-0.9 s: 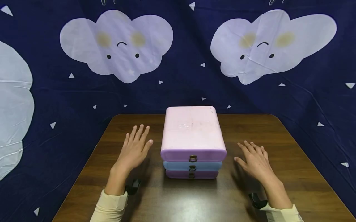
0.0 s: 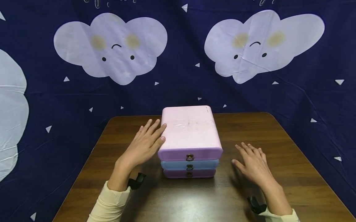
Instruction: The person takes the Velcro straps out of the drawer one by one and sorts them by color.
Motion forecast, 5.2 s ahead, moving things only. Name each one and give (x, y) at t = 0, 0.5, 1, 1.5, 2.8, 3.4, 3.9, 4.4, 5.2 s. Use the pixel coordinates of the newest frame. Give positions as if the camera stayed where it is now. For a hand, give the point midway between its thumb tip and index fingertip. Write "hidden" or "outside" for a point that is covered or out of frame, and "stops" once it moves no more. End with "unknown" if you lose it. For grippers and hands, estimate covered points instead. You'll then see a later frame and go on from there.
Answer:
purple plastic drawer: (190, 155) (190, 155) (190, 155) (190, 155) (190, 154) (191, 163) (191, 170) (191, 173) (192, 175)
right hand: (235, 154) (227, 170) (207, 178) (192, 167) (185, 162) (186, 177) (187, 189) (189, 198) (190, 205)

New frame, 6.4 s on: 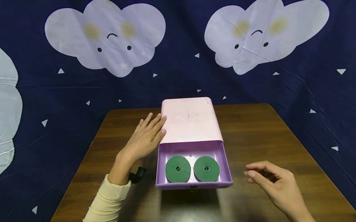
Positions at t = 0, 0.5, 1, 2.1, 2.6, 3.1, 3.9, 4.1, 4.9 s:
green Velcro strap roll: (206, 169) (206, 169) (206, 169) (205, 172) (206, 172) (213, 166) (239, 145) (244, 138) (231, 139)
right hand: (248, 172) (220, 166) (211, 169) (204, 173) (205, 173) (210, 167) (237, 146) (243, 138) (231, 139)

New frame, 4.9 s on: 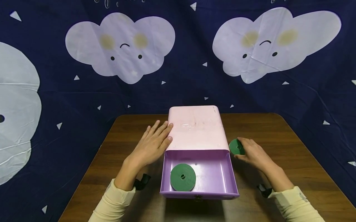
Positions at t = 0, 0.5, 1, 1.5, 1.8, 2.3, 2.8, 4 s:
green Velcro strap roll: (238, 147) (232, 150) (232, 151) (233, 154) stops
right hand: (238, 147) (230, 151) (231, 153) (239, 144) (243, 136) (219, 149) (195, 164) (182, 179)

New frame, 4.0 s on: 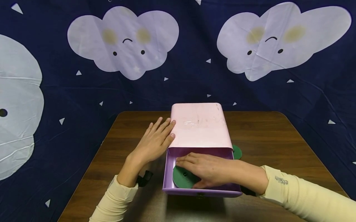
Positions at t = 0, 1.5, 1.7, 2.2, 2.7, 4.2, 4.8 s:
green Velcro strap roll: (185, 176) (198, 163) (211, 154) (245, 141) (260, 142) (251, 152) (251, 152)
right hand: (184, 176) (198, 164) (210, 156) (245, 143) (259, 142) (252, 152) (260, 154)

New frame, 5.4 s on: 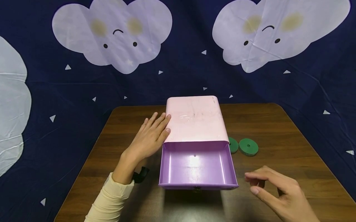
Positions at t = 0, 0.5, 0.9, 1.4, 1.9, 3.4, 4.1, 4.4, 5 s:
purple plastic drawer: (197, 168) (197, 168) (197, 168) (197, 168) (197, 166) (197, 149) stops
right hand: (248, 182) (213, 206) (204, 202) (196, 200) (193, 193) (190, 157) (193, 154) (201, 157) (212, 165)

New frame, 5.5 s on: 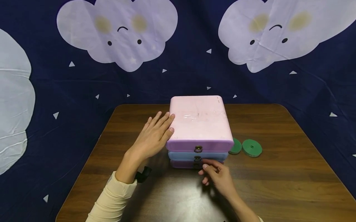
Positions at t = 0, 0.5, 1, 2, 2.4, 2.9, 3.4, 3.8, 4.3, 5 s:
blue plastic drawer: (197, 157) (197, 157) (196, 155) (196, 158) (193, 162) (195, 165) (196, 171) (197, 174) (198, 179) (198, 181)
right hand: (203, 164) (199, 164) (191, 163) (192, 165) (192, 166) (191, 170) (193, 178) (194, 183) (193, 192) (194, 199)

